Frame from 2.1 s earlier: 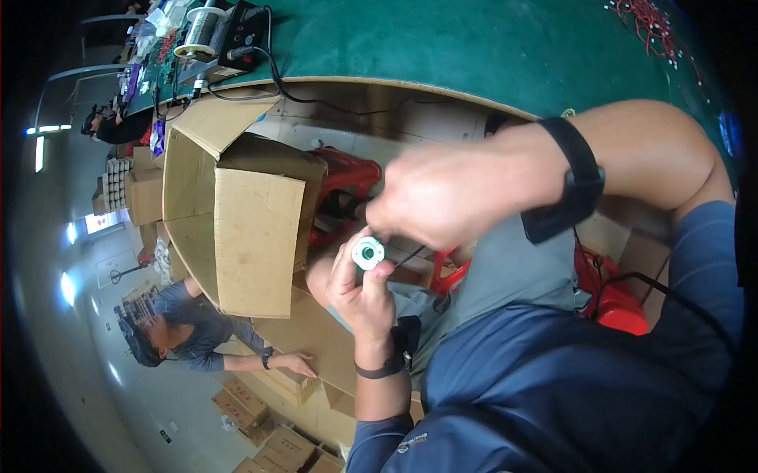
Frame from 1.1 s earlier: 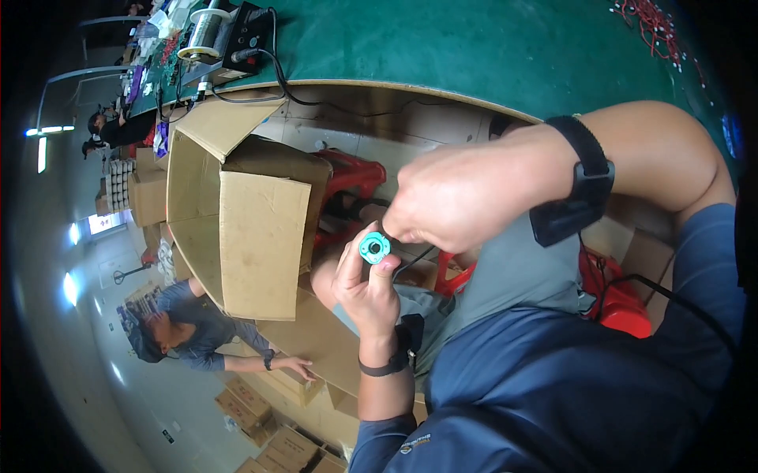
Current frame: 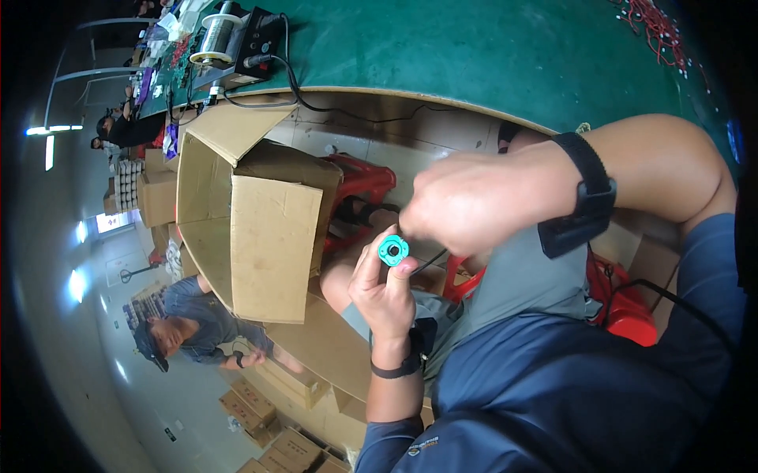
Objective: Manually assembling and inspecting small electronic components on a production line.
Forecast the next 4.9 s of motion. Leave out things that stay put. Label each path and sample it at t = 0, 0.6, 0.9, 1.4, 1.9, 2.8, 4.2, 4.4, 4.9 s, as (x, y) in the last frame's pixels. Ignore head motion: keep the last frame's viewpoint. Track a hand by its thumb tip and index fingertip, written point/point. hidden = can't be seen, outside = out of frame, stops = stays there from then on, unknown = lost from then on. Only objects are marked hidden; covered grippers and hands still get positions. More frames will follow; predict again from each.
green round motor stator with red wire: (393, 250) (390, 248) (391, 248) (368, 242) hidden hidden hidden hidden hidden
left hand: (415, 253)/(393, 230) (409, 252)/(386, 229) (404, 249)/(386, 231) (384, 244)/(367, 228) (209, 243)/(165, 239) (224, 178)/(235, 174) (300, 267)/(366, 216) (329, 261)/(350, 242) (325, 290)/(336, 261)
right hand: (455, 237)/(448, 230) (435, 247)/(438, 247) (428, 232)/(432, 226) (386, 202)/(398, 197) (374, 176)/(387, 166) unknown

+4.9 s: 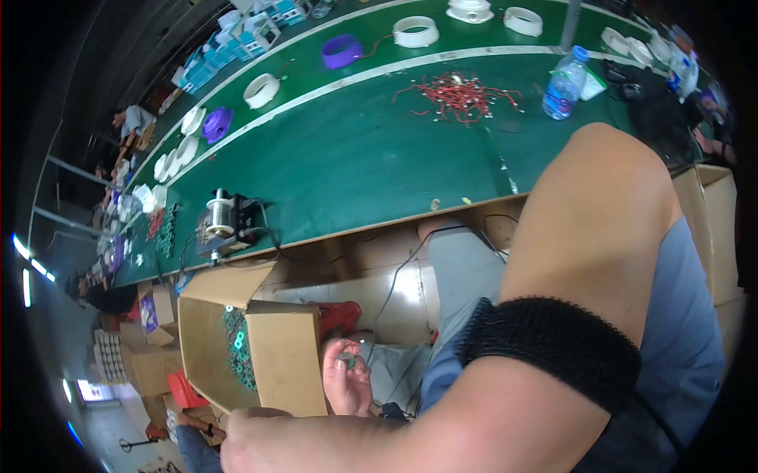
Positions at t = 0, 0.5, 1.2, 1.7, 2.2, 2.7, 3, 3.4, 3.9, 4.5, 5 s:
green round motor stator with red wire: (347, 359) (342, 355) (346, 356) (343, 353) hidden hidden hidden (368, 339) (379, 333) (385, 321) (383, 313)
left hand: (340, 363)/(341, 343) (333, 357)/(334, 338) (338, 358)/(340, 340) (337, 356)/(336, 337) (355, 334)/(352, 316) (372, 325)/(358, 305) (375, 330)/(367, 313) (380, 341)/(367, 325) (391, 332)/(374, 319) (389, 325)/(379, 310) (394, 317)/(377, 300)
right hand: outside outside outside/(366, 458) (341, 467)/(340, 438) (366, 351)/(373, 339) (376, 318)/(379, 310) (373, 320)/(375, 310) (388, 312)/(389, 304) (390, 304)/(392, 300) (390, 298)/(396, 290) (394, 290)/(400, 284)

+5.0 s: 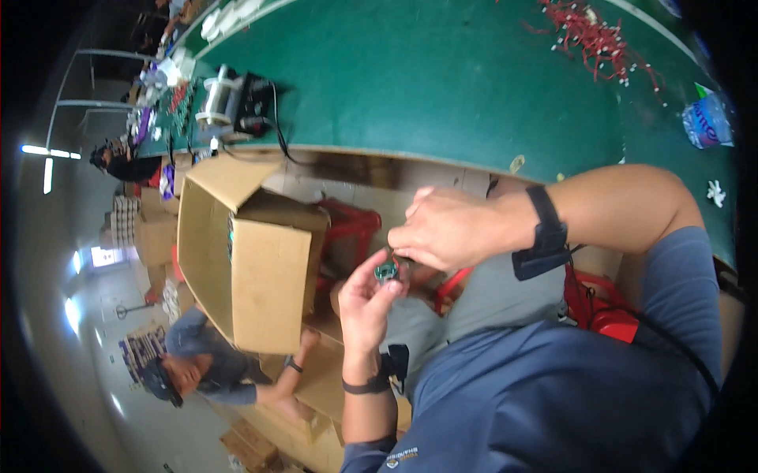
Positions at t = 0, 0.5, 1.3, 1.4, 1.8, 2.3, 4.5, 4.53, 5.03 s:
left hand: (397, 282)/(385, 252) (391, 284)/(378, 256) (401, 283)/(390, 254) (407, 285)/(397, 255) (409, 285)/(398, 256) (407, 285)/(398, 258) (384, 277)/(386, 259) (385, 276)/(388, 258) (380, 272)/(388, 267)
right hand: (406, 256)/(417, 248) (423, 263)/(429, 255) (432, 268)/(433, 259) (433, 271)/(432, 267) (431, 264)/(433, 257) (430, 278)/(426, 271) (391, 270)/(391, 257) (392, 273)/(391, 260) (387, 263)/(390, 249)

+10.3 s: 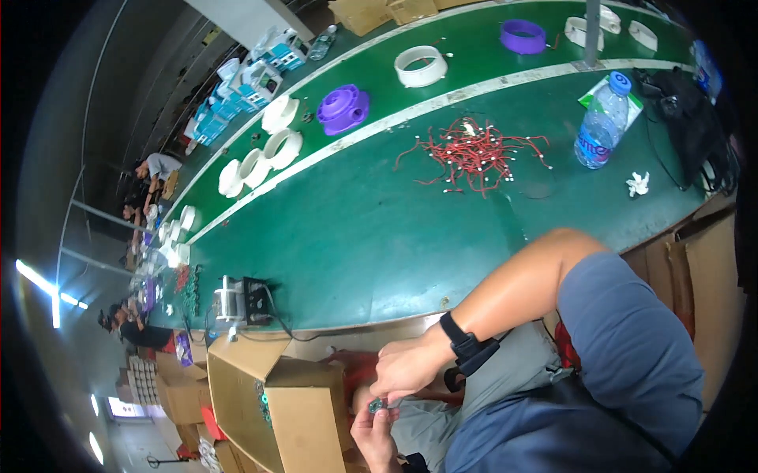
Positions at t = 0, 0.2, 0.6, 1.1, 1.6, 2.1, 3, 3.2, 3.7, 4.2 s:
green round motor stator with red wire: (378, 404) (373, 401) (374, 406) (369, 371) (394, 370) (386, 378) (392, 373) (395, 386) (392, 402) (381, 410)
left hand: (381, 409)/(378, 396) (373, 407)/(370, 394) (385, 408)/(372, 395) (308, 427)/(294, 419) (319, 448)/(299, 439) (316, 448)/(309, 441) outside/(352, 469) (370, 428)/(364, 398) (403, 408)/(391, 388) (393, 415)/(384, 400)
right hand: (388, 398)/(391, 389) (385, 390)/(385, 380) (388, 393)/(391, 384) (368, 366)/(372, 364) (381, 375)/(384, 371) (384, 377)/(388, 374) (386, 379)/(390, 374) (391, 389)/(395, 386) (393, 390)/(399, 388) (398, 404)/(403, 396)

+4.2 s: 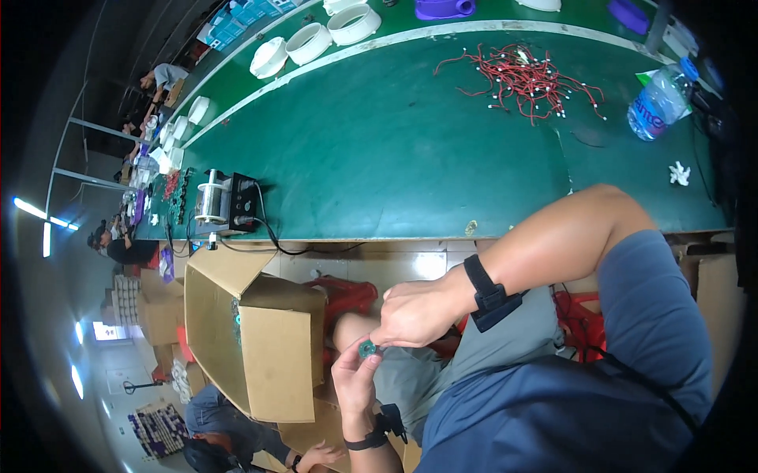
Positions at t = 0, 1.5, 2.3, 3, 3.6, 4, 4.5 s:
green round motor stator with red wire: (367, 349) (369, 138) stops
green round motor stator with red wire: hidden outside (324, 84) (279, 180) stops
left hand: (377, 356)/(369, 337) (228, 330)/(235, 333) (229, 333)/(238, 335) (238, 323)/(246, 325) (241, 327)/(247, 325) (240, 333)/(247, 331) (241, 336)/(248, 334)
right hand: (388, 344)/(394, 335) (376, 36)/(381, 29) outside (267, 128)/(269, 120) (315, 18)/(316, 15) (330, 59)/(331, 58) (348, 21)/(347, 18)

